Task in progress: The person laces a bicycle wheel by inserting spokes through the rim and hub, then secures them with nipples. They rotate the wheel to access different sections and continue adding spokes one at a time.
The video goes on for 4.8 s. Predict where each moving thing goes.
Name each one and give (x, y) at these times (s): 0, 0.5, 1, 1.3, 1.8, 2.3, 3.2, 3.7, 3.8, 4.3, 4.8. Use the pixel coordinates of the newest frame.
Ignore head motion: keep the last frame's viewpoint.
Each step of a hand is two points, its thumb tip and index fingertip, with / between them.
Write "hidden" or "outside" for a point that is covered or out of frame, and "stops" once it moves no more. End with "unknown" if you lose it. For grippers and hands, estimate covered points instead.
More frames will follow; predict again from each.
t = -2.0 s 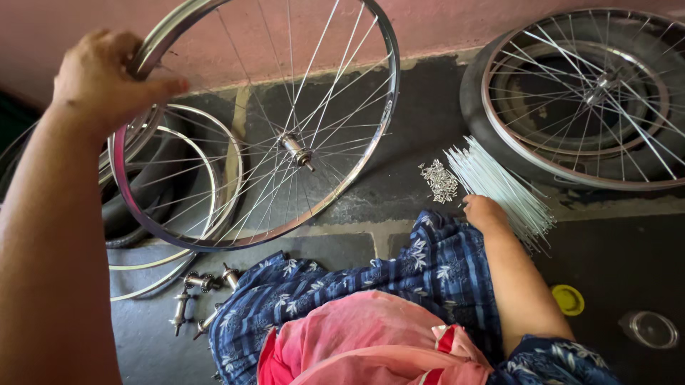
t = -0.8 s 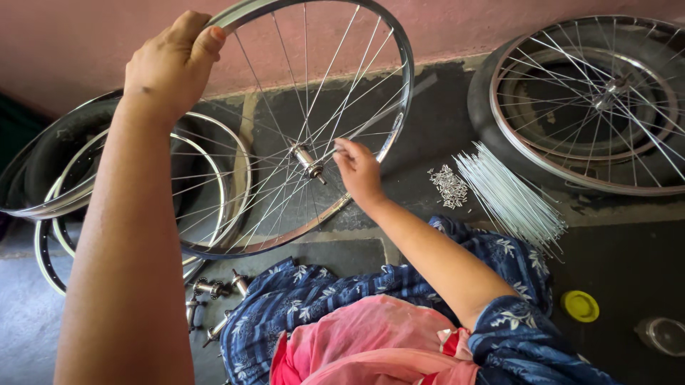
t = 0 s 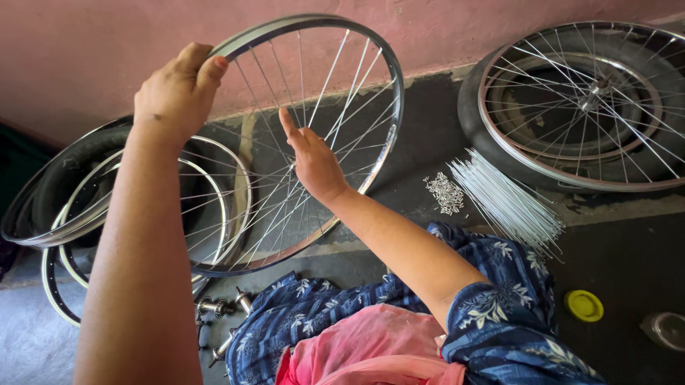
single silver spoke: (278, 83) (277, 82) (282, 85) (289, 89) (301, 87) (290, 95) (283, 101) (302, 98) (304, 99) (307, 95) hidden
left hand: (223, 55)/(213, 57) (214, 53)/(207, 56) (221, 59)/(212, 55) (229, 62)/(218, 55) (223, 69)/(211, 61) (208, 75)/(200, 68) (204, 78)/(201, 71) (216, 70)/(209, 63) (221, 67)/(212, 60) (235, 55)/(222, 49) (231, 55)/(220, 49)
right hand: (296, 143)/(285, 109) (299, 147)/(284, 106) (298, 140)/(290, 100) (299, 134)/(303, 125) (301, 132)/(313, 123) (298, 133)/(291, 125) (286, 123)/(274, 115) (320, 157)/(314, 150) (318, 167)/(314, 164) (298, 154)/(303, 147) (247, 83)/(245, 78)

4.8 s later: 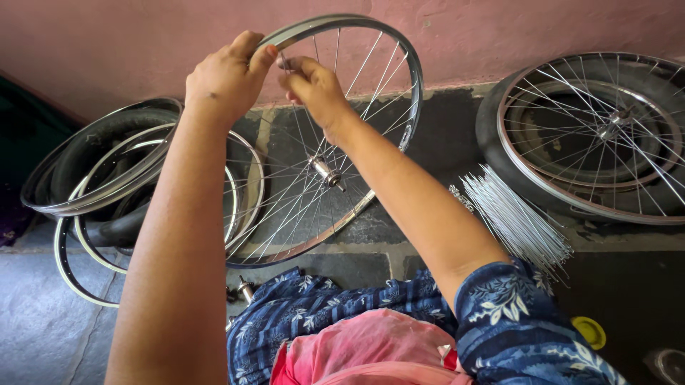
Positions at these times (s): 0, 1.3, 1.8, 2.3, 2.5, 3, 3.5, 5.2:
partly laced silver bicycle wheel: (306, 141) (313, 136) (310, 137) (303, 136) (308, 132) (314, 130) (327, 153) (331, 122)
single silver spoke: hidden (395, 168) (388, 157) (380, 150) (399, 171) (408, 182) (420, 191) (419, 165)
left hand: (273, 48)/(261, 42) (293, 26)/(279, 31) (294, 18)/(275, 37) (284, 43)/(264, 11) (252, 114)/(227, 55) (239, 204)/(213, 170) (290, 70)/(291, 26) (305, 46)/(285, 34)
right hand: (282, 76)/(280, 71) (429, 159)/(421, 162) (345, 233)/(333, 211) (368, 198)/(364, 188) (394, 168)/(387, 166) (410, 184)/(401, 180) (440, 193)/(428, 192) (473, 179)/(475, 181)

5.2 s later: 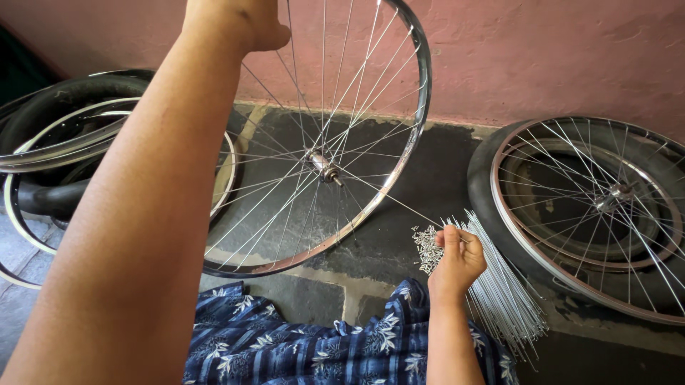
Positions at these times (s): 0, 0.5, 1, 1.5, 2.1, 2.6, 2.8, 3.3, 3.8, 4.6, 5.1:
partly laced silver bicycle wheel: (300, 128) (300, 127) (306, 125) (304, 123) (304, 127) (304, 126) (304, 124) (305, 126) (288, 128) (267, 133) (262, 135)
single silver spoke: (392, 198) (390, 203) (387, 212) (390, 212) (391, 213) (392, 213) (392, 213) (391, 213) (374, 222) (320, 252) (311, 262)
left hand: (281, 34)/(260, 15) (275, 37)/(260, 10) (268, 39)/(265, 3) (264, 41)/(252, 8) (263, 43)/(259, 5) (262, 43)/(256, 4) (263, 43)/(254, 2) (262, 45)/(250, 4) (231, 54)/(219, 10) (186, 70)/(183, 2) (166, 79)/(161, 13)
right hand: (448, 227)/(450, 230) (431, 233)/(438, 231) (415, 240)/(424, 236) (429, 245)/(439, 243) (429, 246)/(438, 244) (433, 246)/(444, 244) (434, 247)/(444, 245) (432, 245)/(440, 242) (411, 257)/(416, 254) (340, 320)/(335, 310) (323, 334)/(320, 328)

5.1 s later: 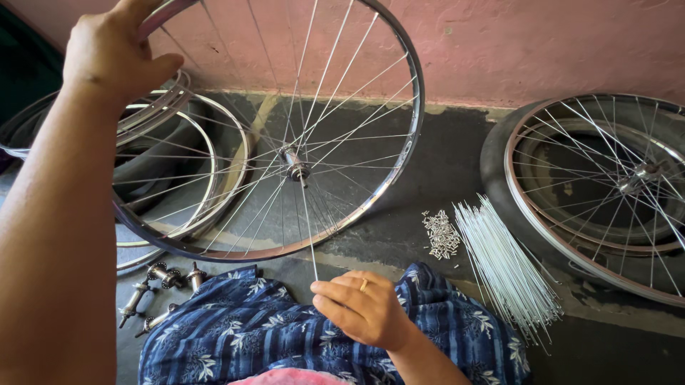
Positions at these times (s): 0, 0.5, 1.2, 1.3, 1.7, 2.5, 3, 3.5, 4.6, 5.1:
partly laced silver bicycle wheel: (265, 118) (248, 123) (234, 144) (235, 144) (240, 139) (241, 138) (240, 136) (242, 136) (232, 174) (211, 172)
single silver spoke: (310, 237) (304, 240) (284, 264) (286, 264) (294, 261) (297, 258) (299, 257) (298, 259) (308, 237) (303, 251)
left hand: (171, 64)/outside (152, 83)/(123, 20) (127, 122)/(83, 61) (126, 123)/(84, 61) (133, 118)/(88, 57) (132, 118)/(89, 63) (130, 119)/(87, 65) (132, 122)/(87, 65) (110, 162)/(62, 97) (87, 174)/(38, 114)
right hand: (323, 306)/(319, 300) (321, 307)/(316, 301) (300, 340)/(293, 335) (299, 339)/(292, 336) (307, 339)/(303, 336) (314, 338)/(312, 332) (315, 331)/(313, 327) (316, 339)/(314, 331) (293, 239)/(299, 228) (281, 240)/(287, 237)

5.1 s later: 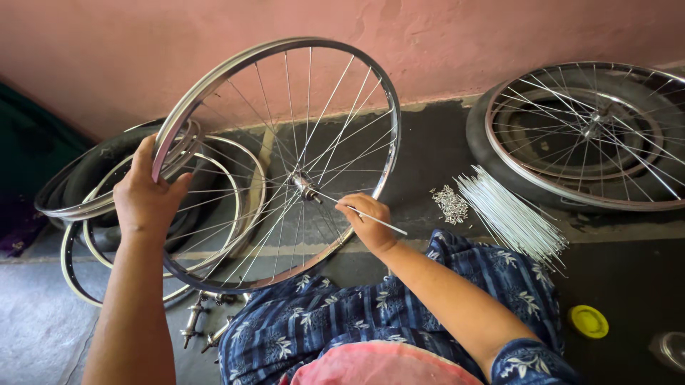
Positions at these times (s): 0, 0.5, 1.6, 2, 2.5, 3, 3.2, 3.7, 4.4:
single silver spoke: (358, 212) (324, 241) (330, 222) (326, 223) (322, 224) (331, 209) hidden hidden hidden
left hand: (190, 179)/(158, 138) (189, 184)/(157, 144) (189, 192)/(151, 151) (186, 194)/(147, 154) (175, 204)/(136, 168) (188, 200)/(148, 168) (190, 200)/(151, 167) stops
right hand: (338, 207)/(343, 203) (316, 228)/(316, 222) (321, 131)/(325, 129) (316, 132)/(321, 132) (305, 139)/(309, 138) (312, 133)/(317, 132) stops

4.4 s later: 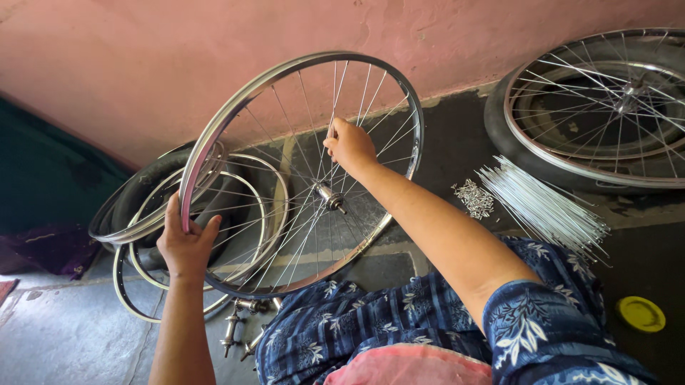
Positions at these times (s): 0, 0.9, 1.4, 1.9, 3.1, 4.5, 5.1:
partly laced silver bicycle wheel: (302, 175) (302, 175) (310, 180) (307, 194) (301, 201) (300, 174) (316, 149)
single silver spoke: hidden hidden hidden hidden (378, 173) (367, 163) (386, 153)
left hand: (218, 220)/(178, 193) (214, 222)/(179, 202) (260, 279)/(235, 268) (266, 104)/(227, 68) (260, 139)/(264, 99) (253, 113)/(270, 92) (270, 96)/(287, 77)
right hand: (325, 142)/(330, 141) (325, 142)/(329, 141) (319, 147)/(325, 141) (305, 162)/(313, 156) (312, 168)/(313, 162) (474, 205)/(478, 197) (471, 203)/(476, 192)

